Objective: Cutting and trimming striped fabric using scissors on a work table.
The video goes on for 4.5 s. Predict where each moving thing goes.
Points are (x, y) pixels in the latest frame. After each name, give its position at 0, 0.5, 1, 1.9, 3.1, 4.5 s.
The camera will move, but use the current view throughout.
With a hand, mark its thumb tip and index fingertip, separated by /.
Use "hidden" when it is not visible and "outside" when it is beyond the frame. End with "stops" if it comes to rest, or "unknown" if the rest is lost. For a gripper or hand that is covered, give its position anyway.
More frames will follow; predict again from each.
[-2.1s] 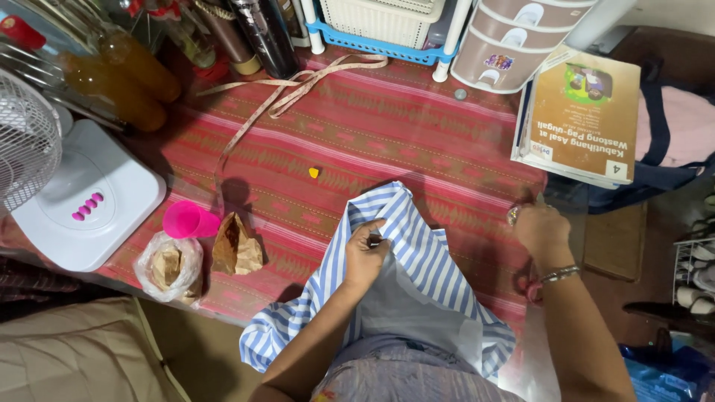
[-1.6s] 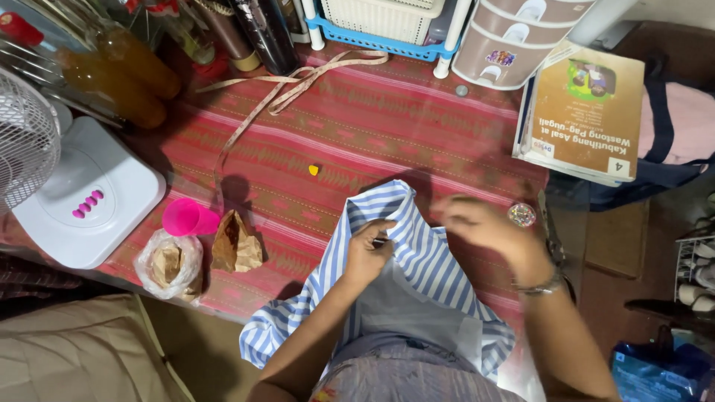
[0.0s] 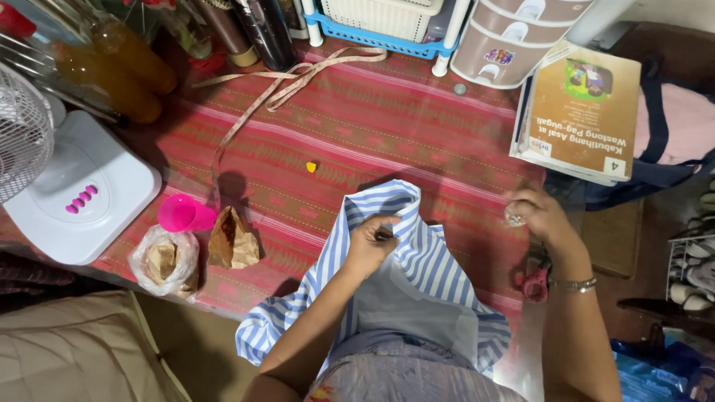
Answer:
black-handled scissors: (553, 247) (553, 247) (553, 247) (553, 247) (553, 247) (540, 220)
left hand: (397, 241)/(400, 221) (402, 243)/(407, 222) (404, 244)/(406, 221) (407, 244)/(402, 217) (401, 241)/(396, 227) (390, 222)/(385, 207)
right hand: (509, 210)/(506, 201) (412, 223)/(414, 227) (412, 225)/(408, 226) (410, 216)/(409, 216) (448, 231)/(448, 215) (535, 232)/(542, 230)

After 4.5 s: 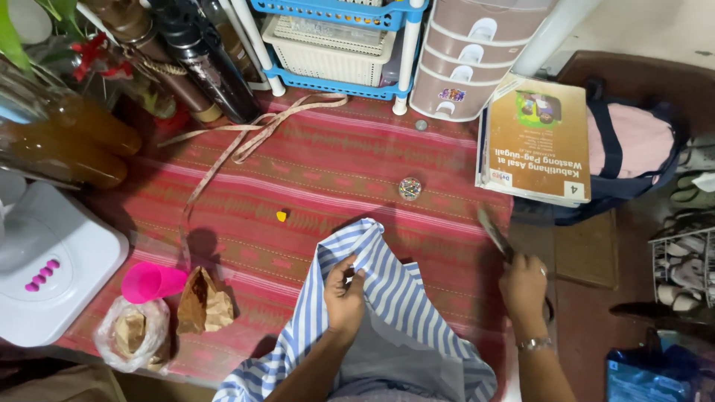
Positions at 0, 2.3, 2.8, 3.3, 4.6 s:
blue and white striped garment: (369, 313) outside outside outside (390, 348)
black-handled scissors: (508, 255) (462, 205) stops
left hand: (360, 270)/(354, 255) outside outside outside (379, 318)/(372, 279)

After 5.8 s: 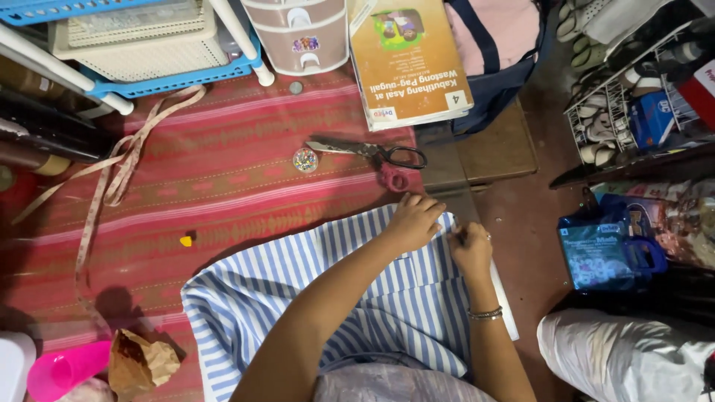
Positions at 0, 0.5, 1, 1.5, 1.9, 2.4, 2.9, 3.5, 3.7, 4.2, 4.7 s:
blue and white striped garment: (346, 296) (347, 299) (349, 306) (348, 311) (348, 311) (347, 311) (347, 309) (346, 297) (346, 296) stops
left hand: (441, 225)/(444, 205) (443, 239)/(446, 225) (451, 248)/(451, 244) (448, 247)/(454, 243) (442, 248)/(452, 236) (445, 246)/(455, 239) (422, 236)/(436, 219) (400, 231)/(402, 213) (408, 232)/(411, 215) (452, 210)/(451, 206) (454, 210)/(455, 214)
right hand: (449, 234)/(461, 230) (456, 240)/(462, 230) (457, 244)/(461, 243) (470, 243)/(462, 243) (456, 246)/(463, 239) (448, 256)/(452, 250) (467, 251)/(468, 256) (455, 247)/(472, 237) (460, 231)/(472, 224) (457, 221)/(464, 211) (452, 217)/(462, 218)

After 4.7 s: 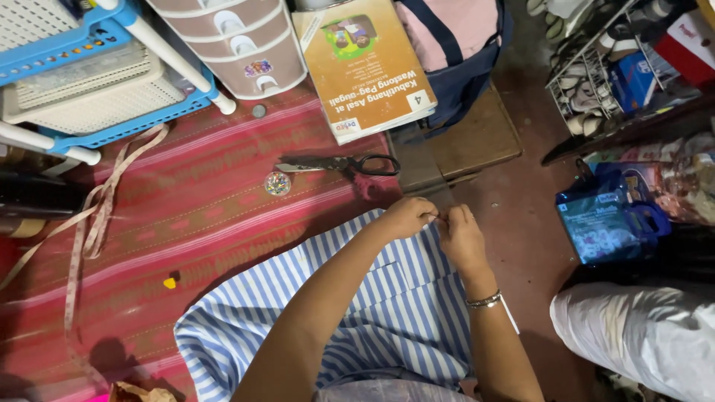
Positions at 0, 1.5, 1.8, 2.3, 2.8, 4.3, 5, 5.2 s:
right hand: (436, 221)/(446, 221) (441, 219)/(452, 216) (441, 218)/(447, 218) (441, 220)/(444, 219) (442, 222)/(445, 222) (444, 219)/(449, 218) (445, 219)/(448, 216) (450, 213)/(450, 215)

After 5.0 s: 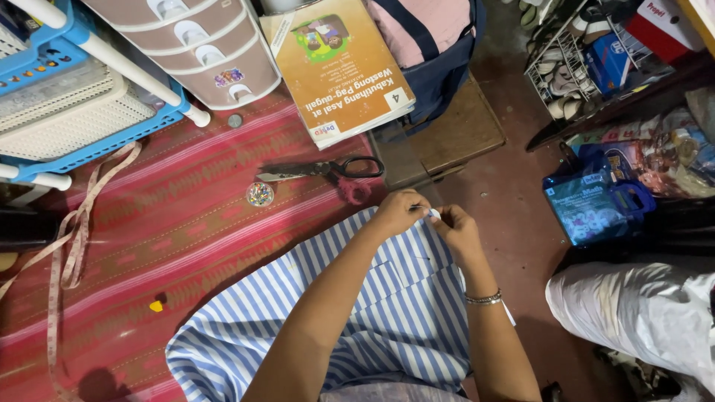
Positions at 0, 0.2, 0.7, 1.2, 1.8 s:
right hand: (431, 217)/(434, 213) (436, 210)/(436, 212) (426, 269)/(429, 263) (445, 224)/(452, 229) (442, 219)/(446, 225)

